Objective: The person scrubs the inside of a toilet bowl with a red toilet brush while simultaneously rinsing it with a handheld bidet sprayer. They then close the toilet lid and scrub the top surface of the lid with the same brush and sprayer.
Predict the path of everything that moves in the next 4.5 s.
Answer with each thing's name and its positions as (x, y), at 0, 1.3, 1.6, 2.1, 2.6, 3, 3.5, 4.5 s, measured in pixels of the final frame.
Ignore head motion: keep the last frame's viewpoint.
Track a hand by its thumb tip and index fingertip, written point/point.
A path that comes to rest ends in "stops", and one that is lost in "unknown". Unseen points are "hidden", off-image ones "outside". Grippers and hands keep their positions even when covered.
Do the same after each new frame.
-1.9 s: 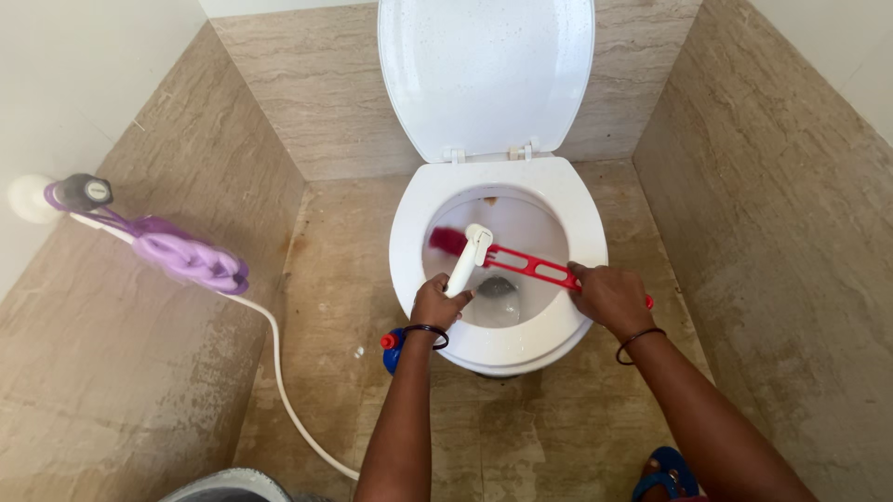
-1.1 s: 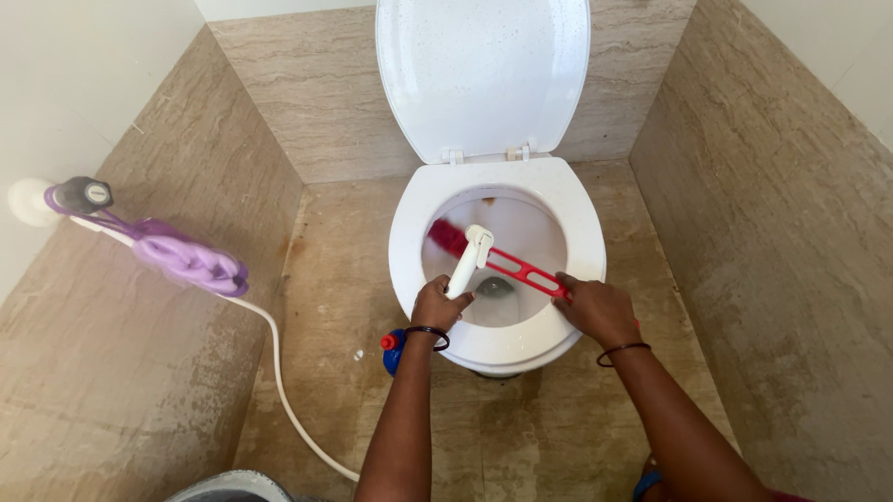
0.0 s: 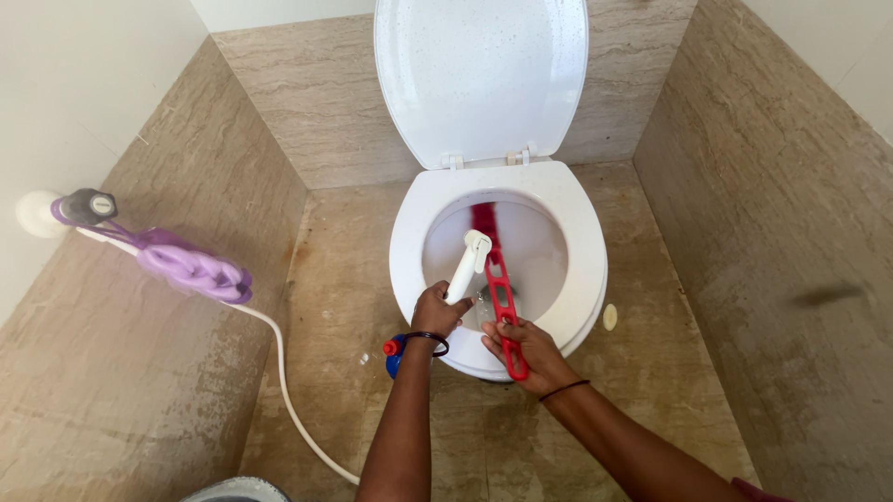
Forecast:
red toilet brush: (498, 283) (516, 284) (503, 302) (512, 294) (547, 312) (551, 299) (535, 268) (472, 248)
left hand: (475, 299)/(460, 302) (474, 293)/(457, 305) (473, 290)/(457, 303) (462, 285)/(455, 296) (466, 289)/(456, 298) (463, 287)/(457, 295) (468, 281)/(450, 265) (482, 291)/(475, 293)
right hand: (505, 327)/(503, 321) (528, 333)/(529, 302) (531, 355)/(525, 317) (569, 327)/(548, 304) (628, 359)/(593, 325) (620, 294)/(598, 281) (568, 249)/(574, 249) (474, 257)/(451, 197)

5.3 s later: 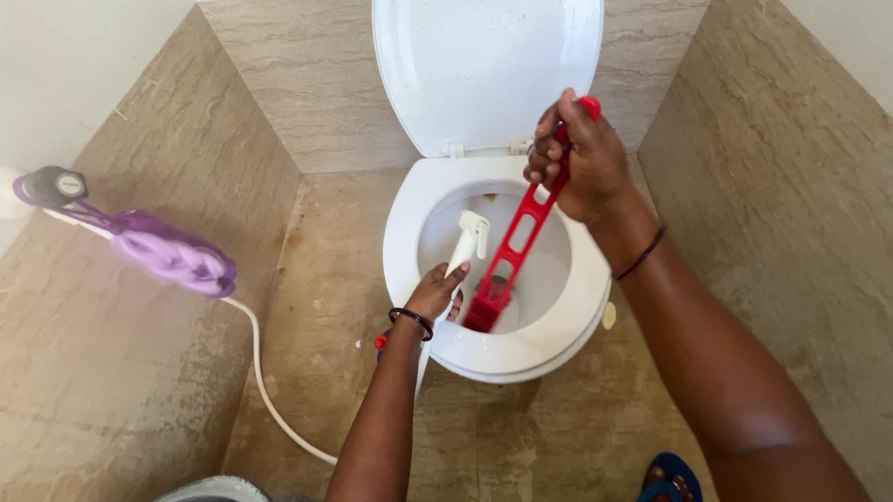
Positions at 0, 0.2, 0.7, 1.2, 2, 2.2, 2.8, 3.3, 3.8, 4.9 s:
red toilet brush: (532, 212) (553, 202) (547, 187) (546, 251) (565, 268) (547, 249) (535, 287) (556, 259) (533, 271) (510, 297)
white handheld bidet sprayer: (465, 248) (477, 261) (493, 274) (482, 280) (483, 267) (480, 266) (483, 275) (485, 270) (497, 280) (502, 287)
left hand: (467, 264)/(463, 279) (473, 273)/(466, 297) (488, 289)/(477, 311) (490, 291)/(482, 308) (486, 288)/(482, 304) (483, 284)/(483, 300) (492, 307)/(486, 305) (492, 304)/(487, 300) (498, 315)/(495, 307) (505, 322)/(500, 318)
right hand: (572, 90)/(552, 133) (538, 89)/(517, 145) (482, 150)/(503, 173) (508, 292)/(515, 292) (548, 245)/(546, 257) (501, 280)/(505, 273) (510, 276)/(495, 280) (535, 219)/(534, 222) (542, 265)/(549, 255) (508, 290)/(534, 256)

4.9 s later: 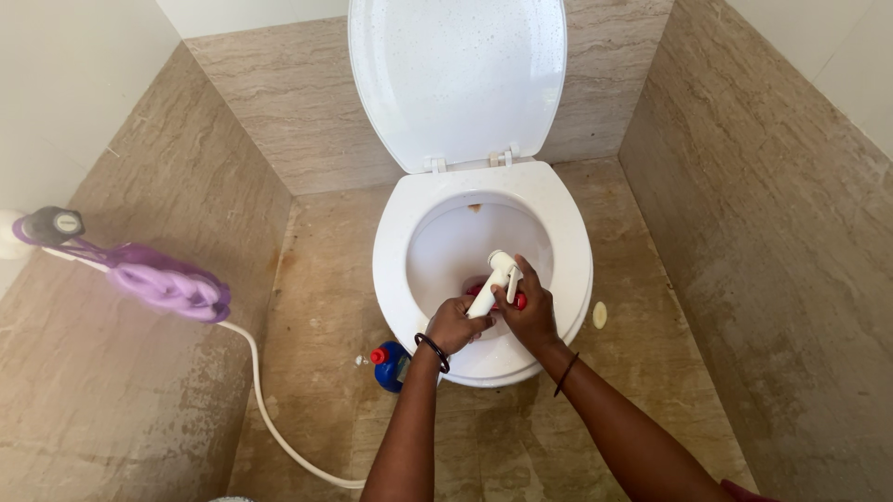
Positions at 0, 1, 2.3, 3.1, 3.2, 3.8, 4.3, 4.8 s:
red toilet brush: (498, 297) (519, 300) (517, 289) (518, 292) (515, 294) stops
white handheld bidet sprayer: (490, 289) (499, 298) (513, 296) (518, 301) (518, 301) (517, 300) (517, 286) (520, 285)
left hand: (495, 322)/(490, 319) (496, 333)/(490, 323) (507, 341)/(509, 323) (510, 345)/(511, 318) (512, 345)/(512, 321) (521, 346)/(507, 328) (529, 326)/(526, 303) (528, 327)/(531, 307)
right hand: (495, 291)/(518, 257) (528, 291)/(526, 272) (533, 284)/(541, 277) (536, 283)/(545, 276) (535, 284)/(544, 277) (534, 283)/(543, 279) (527, 287)/(532, 281) (517, 310)/(529, 293)

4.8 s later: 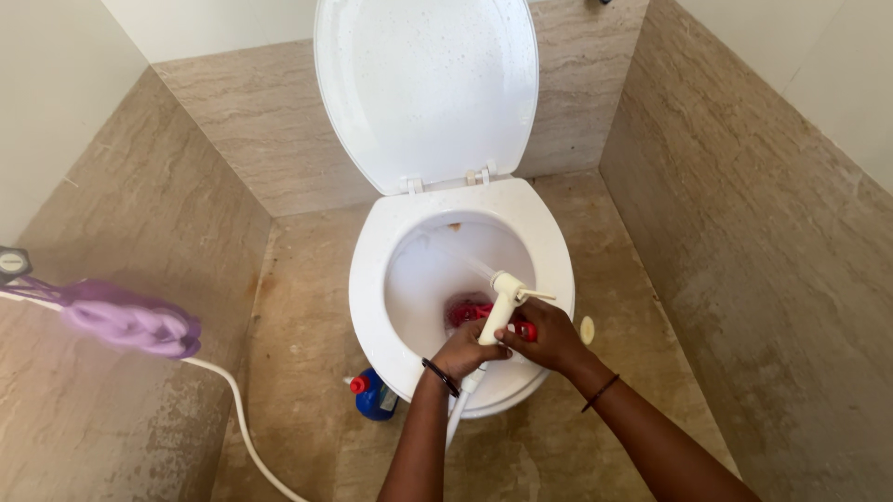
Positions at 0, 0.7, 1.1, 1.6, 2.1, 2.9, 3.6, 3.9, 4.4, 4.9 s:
red toilet brush: (488, 319) (483, 323) (484, 322) (484, 320) (483, 322) (482, 324) (488, 328) (487, 325) (483, 319) (469, 310)
white handheld bidet sprayer: (500, 310) (496, 316) (494, 313) (493, 314) (492, 315) (494, 314) (502, 318) (498, 318) (496, 310) (482, 298)
left hand: (508, 354)/(512, 332) (508, 358)/(512, 329) (502, 356)/(507, 326) (499, 358)/(507, 323) (502, 350)/(508, 320) (505, 344)/(506, 329) (506, 354)/(515, 333) (502, 352)/(509, 330) (502, 343)/(507, 326) (490, 327)/(491, 318)
right hand: (496, 337)/(509, 317) (487, 353)/(500, 329) (485, 343)/(500, 324) (485, 344)/(503, 329) (480, 365)/(494, 328) (525, 401)/(533, 387) (507, 418)/(518, 409) (503, 419)/(515, 411) (500, 419)/(516, 411) (516, 437)/(534, 426)

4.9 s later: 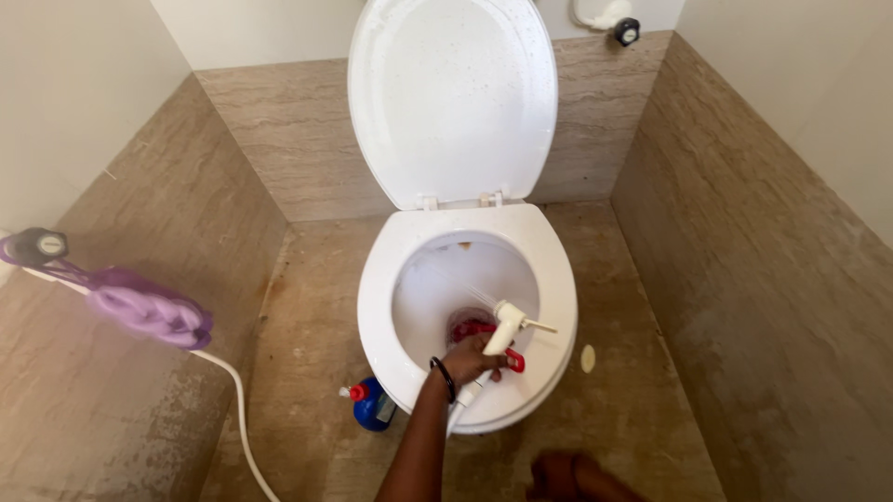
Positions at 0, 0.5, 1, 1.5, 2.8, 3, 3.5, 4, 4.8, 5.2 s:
red toilet brush: (488, 343) (496, 354) (504, 355) (502, 351) (512, 359) (510, 358) (513, 362) (515, 362) (515, 359) (515, 348)
white handheld bidet sprayer: (502, 332) (510, 343) (513, 346) (510, 347) (523, 363) (524, 364) (490, 402) (474, 409) (487, 391) (475, 376)
left hand: (509, 362)/(510, 352) (520, 369)/(519, 360) (524, 371)/(530, 359) (522, 371)/(525, 350) (520, 393)/(519, 355) (503, 384)/(506, 367) (468, 416)/(475, 394) (466, 424)/(464, 406) (472, 404)/(473, 389) (469, 391)/(466, 371)
right hand: (525, 477)/(544, 469) (531, 394)/(547, 348) (523, 372)/(533, 354) (525, 360)/(532, 349) (532, 366)/(539, 362) (526, 370)/(533, 367) (526, 365)/(532, 368) (524, 366)/(533, 367) (525, 362)/(534, 365) (530, 333)/(528, 335)

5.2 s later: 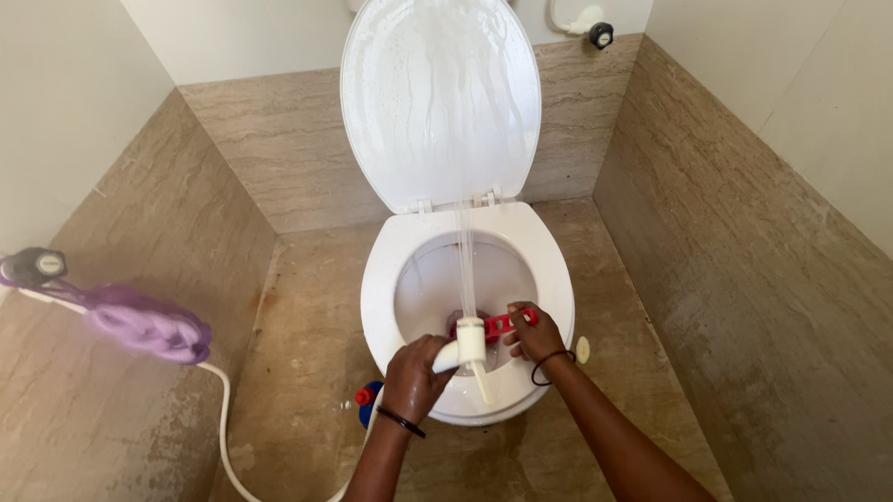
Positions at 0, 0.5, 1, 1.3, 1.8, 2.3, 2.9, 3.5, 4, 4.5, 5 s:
red toilet brush: (497, 325) (478, 299) (476, 321) (478, 325) (521, 236) (549, 124) (466, 135) (487, 86) (465, 113) (402, 160) (520, 115)
white handheld bidet sprayer: (460, 350) (442, 341) (440, 338) (438, 336) (419, 308) (437, 287) (435, 279) (427, 256) (405, 248) (402, 251) (393, 250)
left hand: (457, 365)/(452, 346) (442, 364)/(442, 348) (431, 365)/(437, 348) (430, 369)/(435, 349) (420, 336)/(413, 322) (444, 304)/(426, 280) (435, 301)/(422, 279) (431, 276)/(410, 244) (416, 267)/(395, 257) (410, 270)/(390, 259) (403, 269)/(383, 256)
right hand: (510, 309)/(508, 312) (493, 262)/(475, 278) (488, 313)/(490, 302) (496, 307)/(496, 303) (591, 236)/(612, 221) (585, 225)/(606, 224) (501, 219)/(516, 204) (498, 160)/(519, 147) (512, 197)/(529, 176) (473, 221)/(480, 188) (514, 190)/(536, 179)

